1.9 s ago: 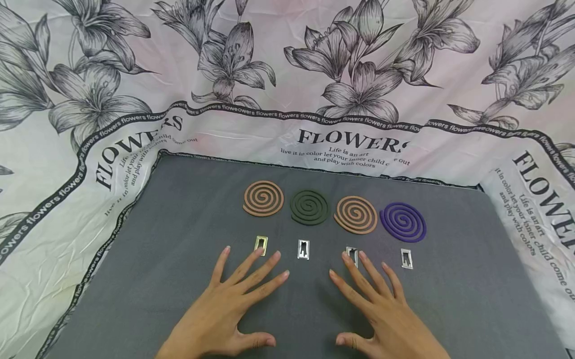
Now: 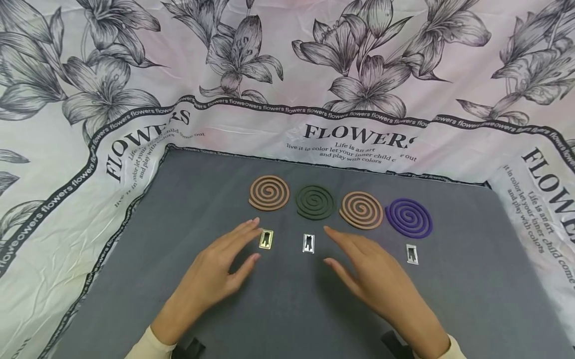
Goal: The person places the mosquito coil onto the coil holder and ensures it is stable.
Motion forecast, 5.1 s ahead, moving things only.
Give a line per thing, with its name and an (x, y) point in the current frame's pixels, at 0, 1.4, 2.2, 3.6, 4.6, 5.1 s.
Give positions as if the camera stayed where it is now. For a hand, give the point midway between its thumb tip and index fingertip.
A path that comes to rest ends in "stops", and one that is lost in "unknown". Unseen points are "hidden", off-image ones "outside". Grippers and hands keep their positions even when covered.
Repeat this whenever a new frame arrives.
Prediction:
left hand: (265, 243) (267, 218) (270, 206) (266, 195) stops
right hand: (330, 245) (301, 212) (294, 204) (283, 195) (279, 192) (277, 191)

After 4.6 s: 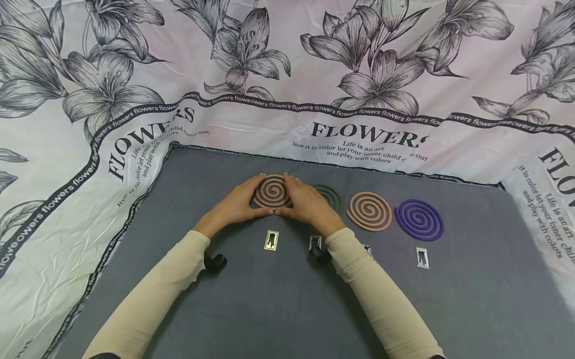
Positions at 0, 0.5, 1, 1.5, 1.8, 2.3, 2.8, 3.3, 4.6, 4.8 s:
tan spiral mosquito coil: (272, 191) (272, 192) (271, 192) (270, 196) (269, 202) (270, 214) (270, 224) (270, 230) (269, 236) (269, 237)
left hand: (274, 191) (273, 192) (274, 193) (273, 198) (272, 202) (271, 214) (271, 226) (271, 232) (271, 237) (271, 238)
right hand: (285, 191) (283, 191) (282, 191) (282, 196) (281, 202) (282, 213) (283, 225) (282, 231) (281, 237) (280, 239)

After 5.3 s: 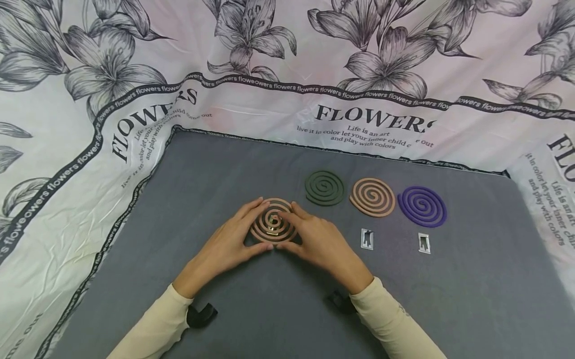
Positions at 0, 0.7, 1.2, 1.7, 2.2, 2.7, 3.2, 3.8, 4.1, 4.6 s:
right hand: (283, 229) (282, 229) (283, 228) (283, 227) (285, 223) (287, 220) (295, 214) (319, 202) (328, 198) (338, 190)

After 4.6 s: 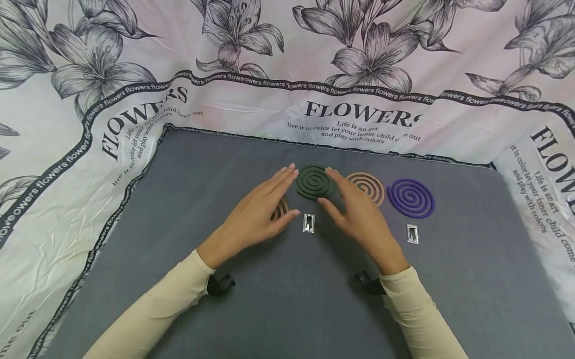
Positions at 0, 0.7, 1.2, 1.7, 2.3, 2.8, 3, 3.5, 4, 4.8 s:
left hand: (301, 192) (311, 187) (317, 179) (316, 179) unknown

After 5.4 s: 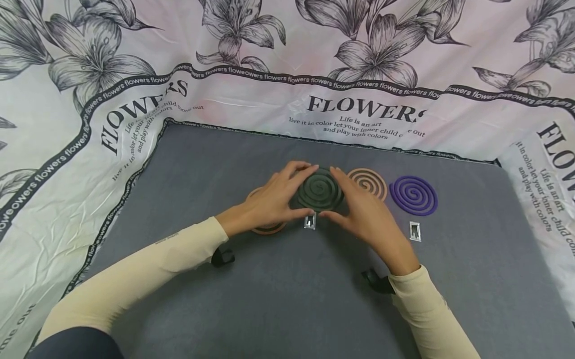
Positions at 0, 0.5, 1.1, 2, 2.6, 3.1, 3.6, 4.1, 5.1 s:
green spiral mosquito coil: (319, 189) (316, 201) (312, 209) stops
left hand: (320, 189) (316, 200) (313, 208) (310, 213) (312, 213) stops
right hand: (330, 192) (327, 202) (323, 211) stops

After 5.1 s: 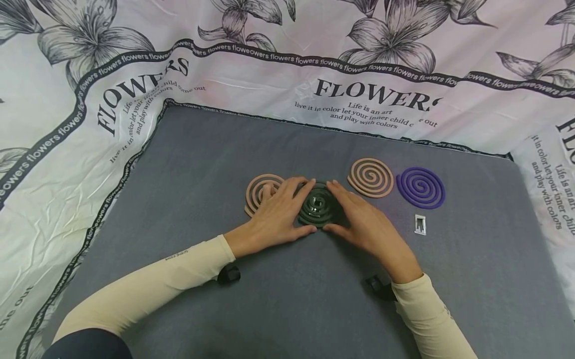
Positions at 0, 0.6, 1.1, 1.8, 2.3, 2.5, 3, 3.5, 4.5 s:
left hand: (320, 204) (320, 204) (320, 203) (319, 206) (319, 208) (318, 207) (318, 208) (324, 203) (350, 196)
right hand: (330, 206) (330, 205) (331, 205) (331, 207) (331, 208) (331, 208) (339, 206) (349, 205) (378, 196)

